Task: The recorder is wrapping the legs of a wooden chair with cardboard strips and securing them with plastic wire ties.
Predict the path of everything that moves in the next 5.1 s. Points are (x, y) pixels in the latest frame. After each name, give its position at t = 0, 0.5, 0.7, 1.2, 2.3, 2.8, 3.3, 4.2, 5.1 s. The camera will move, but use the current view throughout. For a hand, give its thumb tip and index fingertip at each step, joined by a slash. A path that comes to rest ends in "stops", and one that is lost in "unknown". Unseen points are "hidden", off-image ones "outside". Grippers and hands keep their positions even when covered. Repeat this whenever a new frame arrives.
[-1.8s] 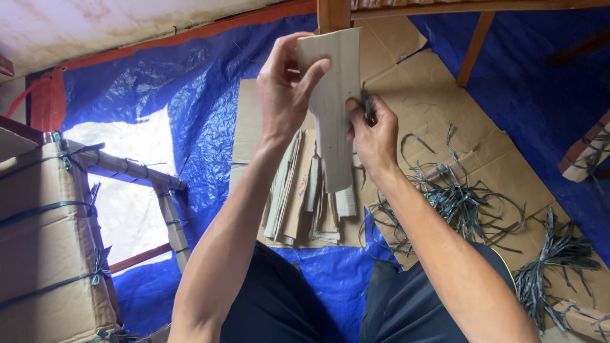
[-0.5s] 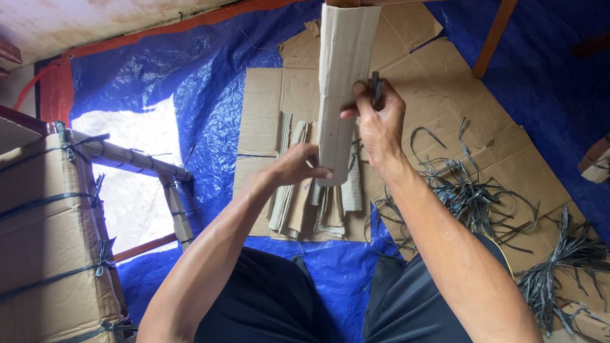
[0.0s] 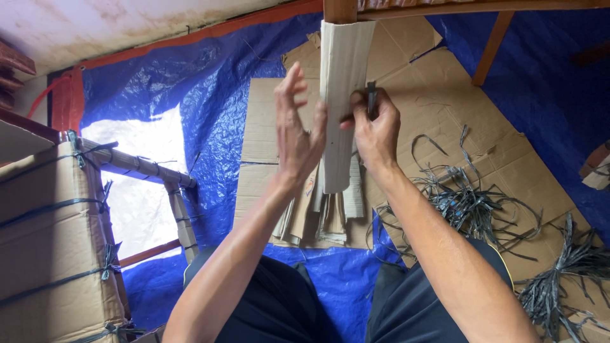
pale cardboard strip: (340, 107) (337, 98) (338, 100) (335, 95) (335, 113) (342, 119) (341, 114) stops
grey plastic tie: (371, 101) (358, 103) (371, 86) (399, 81) (363, 90) (367, 83) (362, 79) (355, 78) (329, 60)
left hand: (326, 101)/(298, 69) (345, 71)/(314, 40) (353, 77)/(324, 41) (351, 77)/(322, 35) (353, 97)/(345, 64) (364, 89)/(334, 45) (321, 79)/(319, 62) (325, 77)/(307, 61) (324, 80)/(309, 69)
right hand: (353, 96)/(350, 100) (350, 102)/(345, 99) (365, 87)/(362, 81) (392, 60)/(382, 71) (333, 85)/(335, 72) (351, 82)/(360, 94) (338, 77)/(338, 71) (360, 74)/(353, 71) (337, 61)/(342, 51)

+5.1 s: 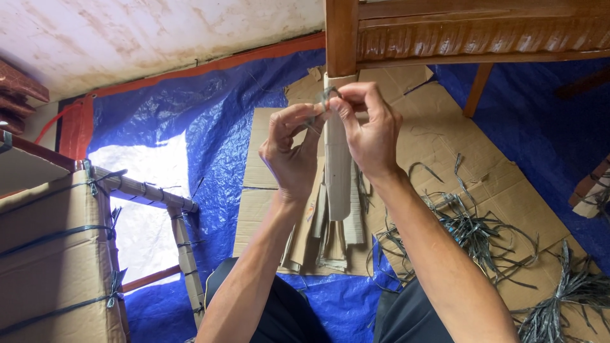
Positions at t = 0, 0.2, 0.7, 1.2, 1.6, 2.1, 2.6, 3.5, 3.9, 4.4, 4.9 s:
grey plastic tie: (327, 98) (319, 99) (330, 101) (328, 105) (337, 100) (342, 97) (330, 94) (337, 94) (337, 94) (334, 100) (346, 91)
left hand: (323, 117)/(309, 108) (326, 114)/(312, 104) (337, 124)/(329, 106) (332, 109)/(322, 90) (333, 104)/(330, 95) (331, 92)/(339, 93) (285, 95)/(295, 94) (278, 77)/(287, 81) (277, 83)/(285, 88) (319, 105)/(320, 106) (339, 90)/(341, 76)
right hand: (334, 99)/(339, 89) (327, 103)/(325, 95) (340, 92)/(332, 95) (331, 108)/(328, 106) (334, 99)/(344, 97) (332, 101)/(343, 101) (332, 103)/(343, 101) (351, 108)/(351, 102) (356, 97)/(355, 94) (341, 87)/(349, 89) (328, 94)/(330, 98)

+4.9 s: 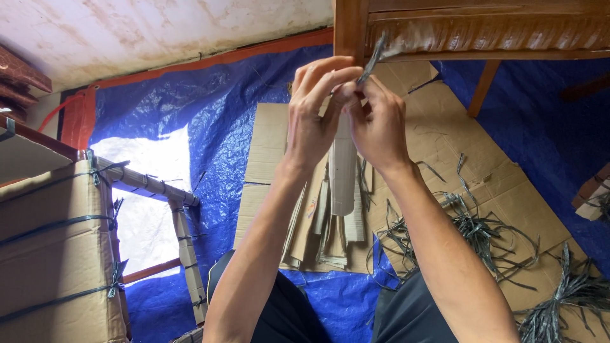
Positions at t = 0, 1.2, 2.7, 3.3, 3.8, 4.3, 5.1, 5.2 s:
grey plastic tie: (358, 86) (344, 90) (354, 80) stops
grey plastic tie: (364, 171) (364, 171) (364, 171) (364, 171) (436, 141) (397, 100) (370, 100) (332, 97)
left hand: (352, 84)/(355, 70) (337, 95)/(314, 81) (312, 184)/(312, 188) (384, 182)/(371, 165) (411, 182)/(403, 165) (355, 153)/(357, 136) (322, 90)/(324, 76) (314, 91)/(320, 79)
right hand: (340, 89)/(341, 93) (352, 90)/(356, 95) (399, 107)/(404, 107) (432, 120)/(434, 125) (415, 126)/(422, 137) (388, 108)/(380, 105) (362, 111)/(351, 99) (368, 107)/(359, 101)

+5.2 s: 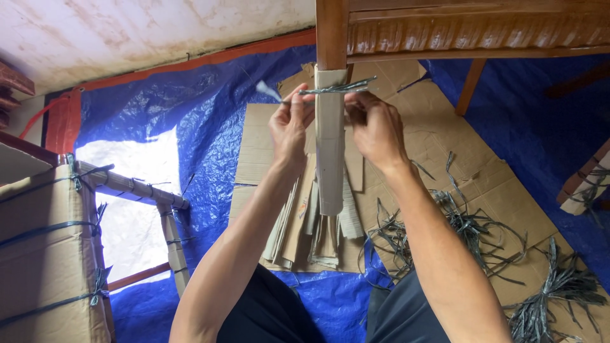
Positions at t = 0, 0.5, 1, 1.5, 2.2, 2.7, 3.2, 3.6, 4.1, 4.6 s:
grey plastic tie: (313, 102) (356, 114) (321, 129) (319, 117) (322, 125) (324, 116) (327, 107) (328, 111) (325, 128) (324, 109)
left hand: (299, 94)/(305, 82) (301, 117)/(301, 105) (324, 135)/(323, 125) (331, 129)/(331, 118) (314, 114)/(317, 112) (318, 111)/(326, 113) (290, 99)/(297, 100) (293, 101)/(300, 101) (324, 125)/(325, 116) (322, 116)/(323, 99)
right hand: (353, 110)/(344, 103) (357, 116)/(346, 99) (331, 109)/(325, 102) (328, 119)/(318, 108) (331, 120)/(325, 117) (329, 118)/(332, 113) (361, 105)/(361, 113) (345, 114)/(344, 109) (328, 104)/(328, 98) (332, 107)/(328, 108)

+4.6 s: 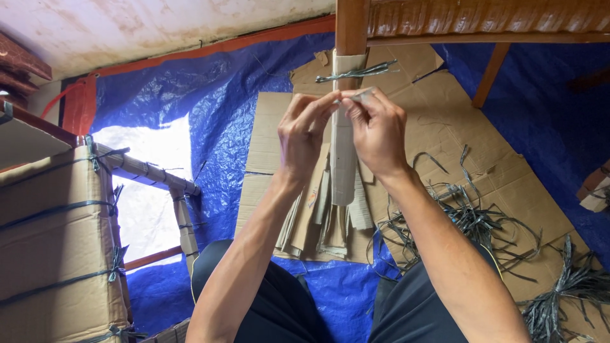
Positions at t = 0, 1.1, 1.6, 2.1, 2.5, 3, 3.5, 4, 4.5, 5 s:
grey plastic tie: hidden hidden hidden hidden hidden hidden hidden hidden (388, 201) (389, 111)
left hand: (334, 110)/(336, 93) (338, 108)/(334, 99) (323, 110)/(308, 92) (345, 117)/(337, 104) (343, 116)/(339, 109) (338, 118)/(335, 110) (324, 106)/(327, 106) (380, 186)/(380, 175) (394, 202)/(388, 194) (385, 110)/(387, 97)
right hand: (344, 102)/(340, 102) (343, 106)/(343, 96) (350, 109)/(349, 111) (346, 102)/(350, 108) (343, 103)/(349, 105) (342, 102)/(347, 109) (366, 92)/(365, 97) (429, 81)/(430, 82) (474, 102)/(471, 108) (414, 112)/(382, 126)

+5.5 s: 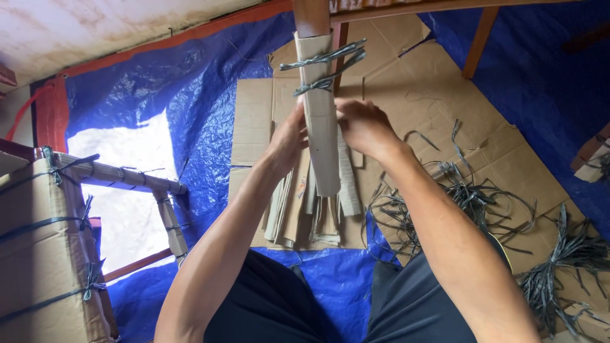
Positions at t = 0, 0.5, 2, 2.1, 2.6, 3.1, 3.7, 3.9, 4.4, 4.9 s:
grey plastic tie: (337, 114) (307, 96) (311, 118) (308, 118) (318, 113) (328, 103) (326, 104) (323, 104) stops
left hand: (303, 101)/(317, 107) (308, 98)/(312, 99) (300, 111)/(304, 105) (298, 114)/(307, 105) (309, 105)/(318, 113) (290, 92)/(292, 92) (288, 98)/(291, 96) (289, 100)/(291, 98) (320, 118)/(320, 111) (314, 115)/(313, 104)
right hand: (342, 113)/(340, 122) (342, 100)/(341, 106) (310, 126)/(313, 122) (312, 124)/(310, 121) (320, 117)/(319, 109) (346, 106)/(353, 110) (336, 113)/(342, 107) (330, 112)/(340, 106) (318, 104)/(322, 102) (318, 109)/(315, 106)

